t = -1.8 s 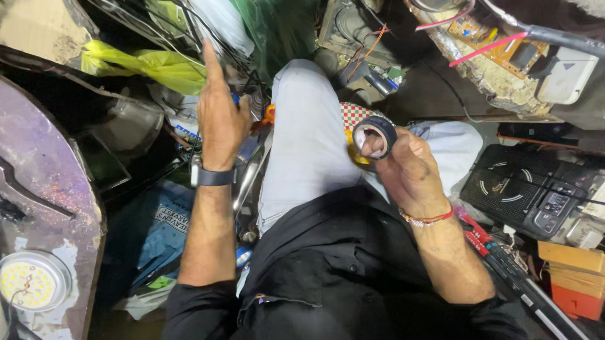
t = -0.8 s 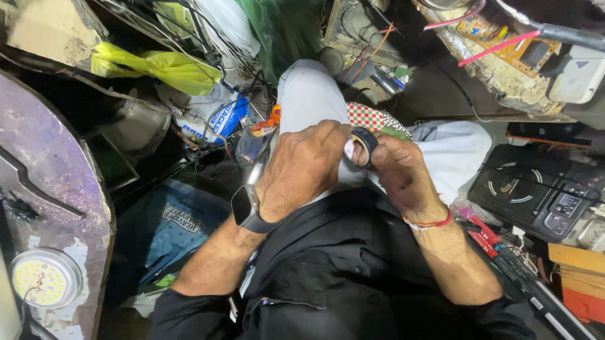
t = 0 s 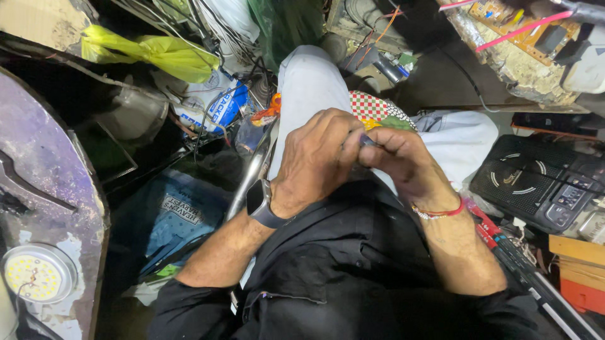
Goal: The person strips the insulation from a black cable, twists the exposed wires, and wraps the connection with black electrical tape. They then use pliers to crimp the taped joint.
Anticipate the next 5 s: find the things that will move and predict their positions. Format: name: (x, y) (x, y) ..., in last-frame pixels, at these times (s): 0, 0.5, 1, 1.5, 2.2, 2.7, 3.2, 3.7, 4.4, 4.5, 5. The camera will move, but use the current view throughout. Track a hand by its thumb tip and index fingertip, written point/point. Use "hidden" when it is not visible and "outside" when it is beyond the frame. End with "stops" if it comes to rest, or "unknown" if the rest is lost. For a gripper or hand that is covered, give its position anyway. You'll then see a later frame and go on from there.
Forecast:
black electrical tape roll: (367, 143) (352, 149) (339, 168) (361, 142) (351, 142) (344, 142) (351, 144) (353, 125) (359, 145) (358, 141) (346, 135)
left hand: (354, 134)/(352, 126) (303, 81)/(300, 82) (303, 71)/(307, 70) (350, 166)/(356, 139) (345, 134)/(354, 122) (322, 131)/(333, 123) (349, 167)/(343, 135) (349, 143)/(347, 136) (313, 111)/(318, 122) (287, 98)/(293, 117) (221, 110)/(164, 73)
right hand: (361, 151)/(354, 153) (381, 168)/(359, 168) (359, 170)/(346, 163) (392, 123)/(370, 126) (364, 141)/(377, 126) (349, 148)/(351, 134) (363, 140)/(361, 129) (365, 135)/(356, 143) (383, 138)/(364, 145) (387, 136)/(367, 146) (360, 150)/(348, 147)

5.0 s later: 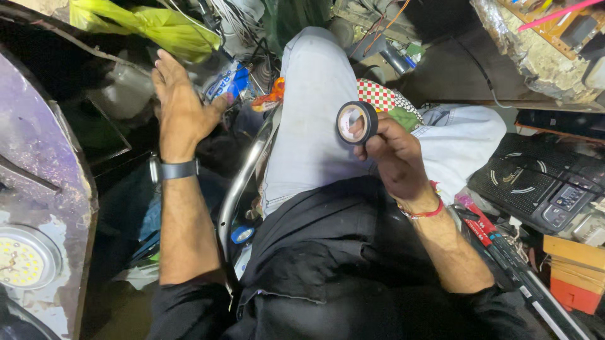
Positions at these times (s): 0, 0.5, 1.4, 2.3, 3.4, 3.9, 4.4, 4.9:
black electrical tape roll: (356, 123) (363, 120) (354, 126) (351, 131) (368, 133) (353, 123) (417, 116) (397, 110)
left hand: (223, 89)/(163, 44) (347, 141)/(345, 131) (337, 149)/(330, 146) (342, 151)/(332, 150) (344, 142)/(360, 139) (306, 100)/(306, 98) (152, 93)/(143, 92) (179, 89)/(172, 74)
right hand: (371, 140)/(358, 136) (355, 141)/(356, 131) (349, 150)/(354, 140) (355, 155)/(355, 144) (396, 128)/(367, 137) (383, 124)/(360, 129) (459, 118)/(412, 121) (409, 130)/(394, 116)

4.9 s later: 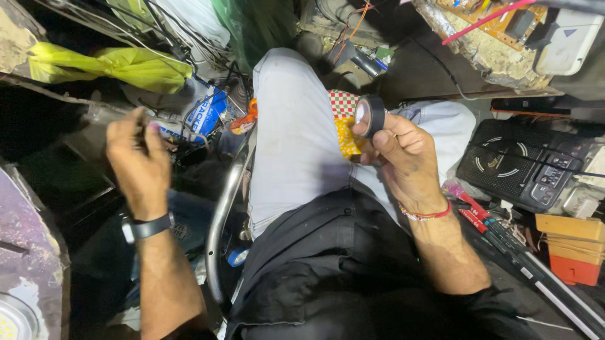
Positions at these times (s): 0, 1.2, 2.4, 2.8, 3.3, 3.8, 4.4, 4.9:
black electrical tape roll: (370, 117) (365, 142) (370, 159) (369, 163) (363, 152) (366, 131) stops
left hand: (152, 122)/(144, 108) (351, 159)/(373, 122) (349, 167)/(373, 149) (346, 171)/(371, 156) (344, 155)/(368, 135) (350, 151)/(365, 137) (348, 151)/(357, 143) (346, 158)/(356, 147)
right hand: (383, 135)/(368, 123) (384, 142)/(381, 148) (384, 163)/(373, 155) (384, 168)/(372, 159) (375, 168)/(367, 147) (365, 162)/(368, 140) (370, 158)/(368, 140) (363, 161)/(367, 141)

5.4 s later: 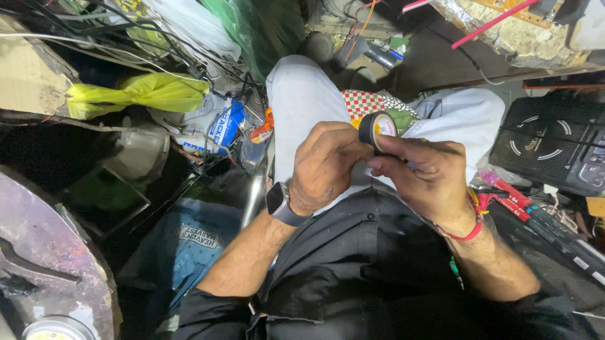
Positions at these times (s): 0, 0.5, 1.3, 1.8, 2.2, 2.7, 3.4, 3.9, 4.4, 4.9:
black electrical tape roll: (378, 132) (381, 129) (372, 126) (378, 127) (371, 112) (411, 56) (424, 5) (419, 21) (414, 17) (402, 9)
dark grey cable with red wire: (493, 22) (493, 22) (493, 22) (493, 22) (493, 22) (493, 22) outside outside outside outside
left hand: (360, 159)/(366, 148) (363, 151)/(360, 139) (361, 159)/(359, 144) (358, 153)/(373, 132) (350, 123)/(350, 114) (392, 52)/outside outside (434, 27)/outside outside outside
right hand: (375, 163)/(380, 139) (375, 160)/(383, 138) (375, 147)/(372, 129) (381, 151)/(378, 131) (373, 140)/(378, 123) (403, 84)/(397, 73) (405, 48)/(406, 18) (408, 37)/(407, 21) (401, 43)/(411, 30) (385, 49)/(384, 25)

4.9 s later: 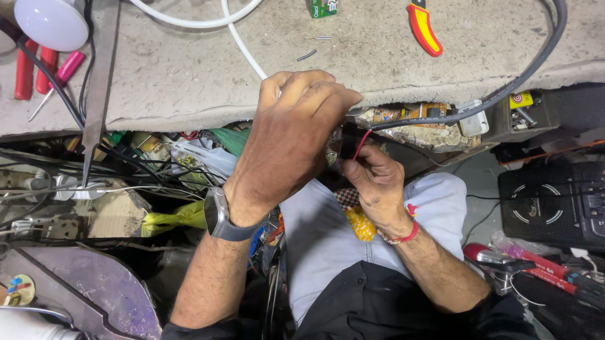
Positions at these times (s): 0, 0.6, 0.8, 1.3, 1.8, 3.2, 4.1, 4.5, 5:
black electrical tape roll: (348, 142) (344, 152) (343, 153) (345, 151) hidden (364, 163) (367, 151) (366, 152) (359, 149)
dark grey cable with red wire: (512, 87) (512, 86) (511, 86) (512, 85) (512, 84) (521, 92) (520, 90) (521, 78) (531, 70)
white cable: (244, 49) (244, 49) (244, 49) (246, 50) (250, 53) (269, 61) (259, 54) stops
left hand: (324, 127)/(350, 99) (337, 135)/(346, 125) (330, 142)/(343, 130) (332, 139)/(340, 126) (336, 136)/(343, 120) (350, 159)/(379, 117) (360, 153)/(346, 133) (353, 149)/(346, 131) (347, 138)/(338, 131)
right hand: (344, 164)/(341, 151) (343, 164)/(340, 152) (343, 164)/(340, 153) (341, 162)/(338, 145) (346, 151)/(338, 140) (383, 152)/(396, 122) (405, 154)/(392, 130) (393, 141)/(386, 125) (368, 106)/(380, 97)

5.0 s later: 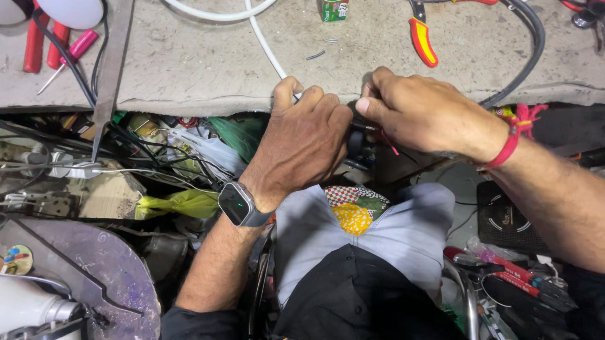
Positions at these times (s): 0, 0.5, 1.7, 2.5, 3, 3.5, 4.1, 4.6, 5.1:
black electrical tape roll: (355, 145) (349, 143) (380, 150) (398, 185) (381, 132) (385, 188) (399, 183) (384, 169) (387, 143)
dark grey cable with red wire: (510, 88) (510, 89) (499, 118) (505, 126) (505, 125) (502, 136) (493, 139) (492, 132) (492, 133)
white cable: (265, 46) (264, 42) (282, 57) (282, 65) (282, 67) (282, 68) (280, 76) (270, 79) (270, 77)
left hand: (345, 134)/(337, 127) (342, 139)/(337, 129) (374, 164)/(370, 151) (386, 170)/(378, 164) (379, 172)/(374, 167) (387, 177)/(384, 168) (384, 180)/(389, 158) (374, 174)/(377, 159) (372, 184)/(375, 173)
right hand: (365, 107)/(377, 100) (360, 111)/(370, 84) (376, 177)/(389, 153) (475, 191)/(400, 156) (384, 161)/(376, 133) (470, 178)/(405, 173) (400, 201)/(393, 160) (382, 195)/(397, 161) (384, 176)/(383, 146)

